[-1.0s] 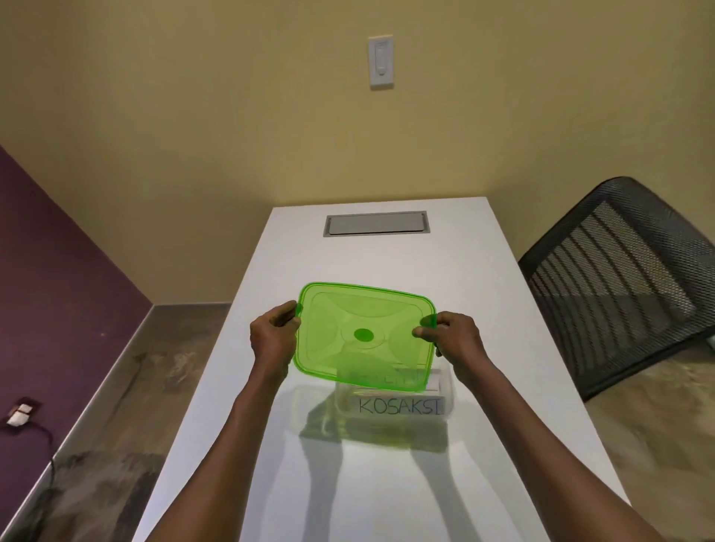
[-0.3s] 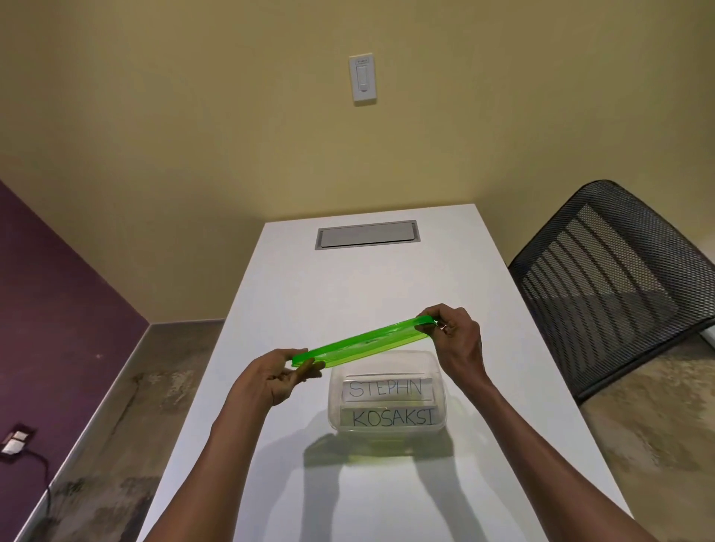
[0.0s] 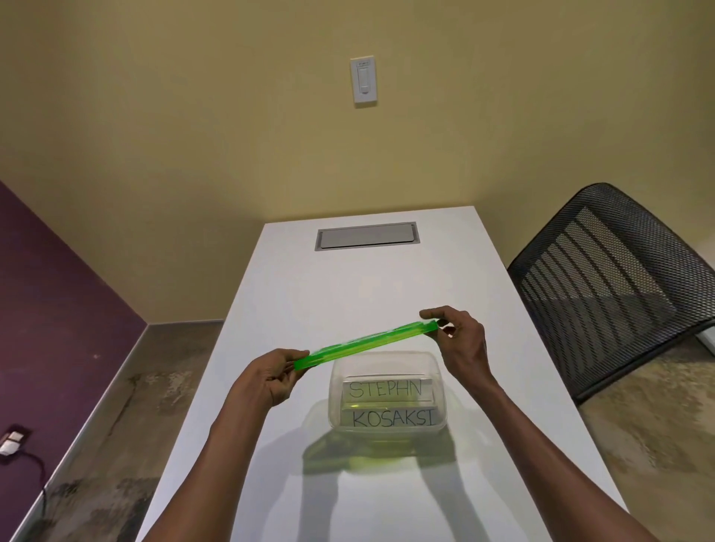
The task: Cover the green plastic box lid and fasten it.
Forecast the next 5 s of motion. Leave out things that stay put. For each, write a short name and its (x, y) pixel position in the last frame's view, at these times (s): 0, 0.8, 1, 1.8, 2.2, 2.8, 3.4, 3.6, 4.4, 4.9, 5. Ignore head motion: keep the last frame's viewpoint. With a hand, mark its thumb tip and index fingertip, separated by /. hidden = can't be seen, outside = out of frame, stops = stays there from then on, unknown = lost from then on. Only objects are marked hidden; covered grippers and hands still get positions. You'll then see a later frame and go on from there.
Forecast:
green plastic lid: (365, 344) (379, 361) (384, 372) (387, 383) stops
left hand: (309, 358)/(313, 361) (320, 368)/(315, 359) (328, 377)/(326, 368) (334, 388)/(335, 393) (334, 393)/(332, 385) (338, 415)/(338, 414) (337, 424)/(335, 424) (333, 421)/(322, 408) (410, 416)/(384, 375) (409, 412)/(384, 373) (392, 397)/(374, 373)
right hand: (429, 331)/(421, 314) (431, 357)/(438, 345) (435, 369)/(441, 354) (436, 378)/(444, 370) (437, 384)/(445, 376) (439, 426)/(443, 425) (438, 427)/(451, 428) (435, 425)/(449, 422) (425, 352)/(434, 365) (413, 357)/(427, 345) (394, 363)/(402, 346)

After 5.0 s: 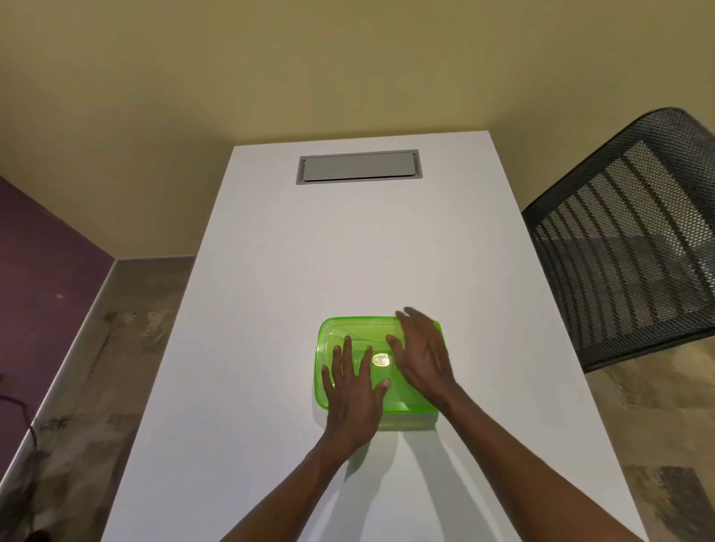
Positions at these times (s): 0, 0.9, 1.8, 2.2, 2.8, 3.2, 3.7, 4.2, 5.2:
left hand: (389, 377)/(368, 346) (319, 329)/(324, 329) (320, 346)/(319, 369) (325, 399)/(324, 389) (327, 397)/(325, 389) (380, 394)/(361, 361) (429, 398)/(408, 359) (425, 400)/(393, 347) (410, 409)/(391, 330)
right hand: (391, 336)/(401, 314) (329, 321)/(346, 320) (327, 352)/(339, 336) (331, 407)/(338, 391) (329, 401)/(338, 387) (424, 385)/(426, 376) (439, 401)/(452, 405) (432, 385)/(455, 355) (397, 359)/(428, 320)

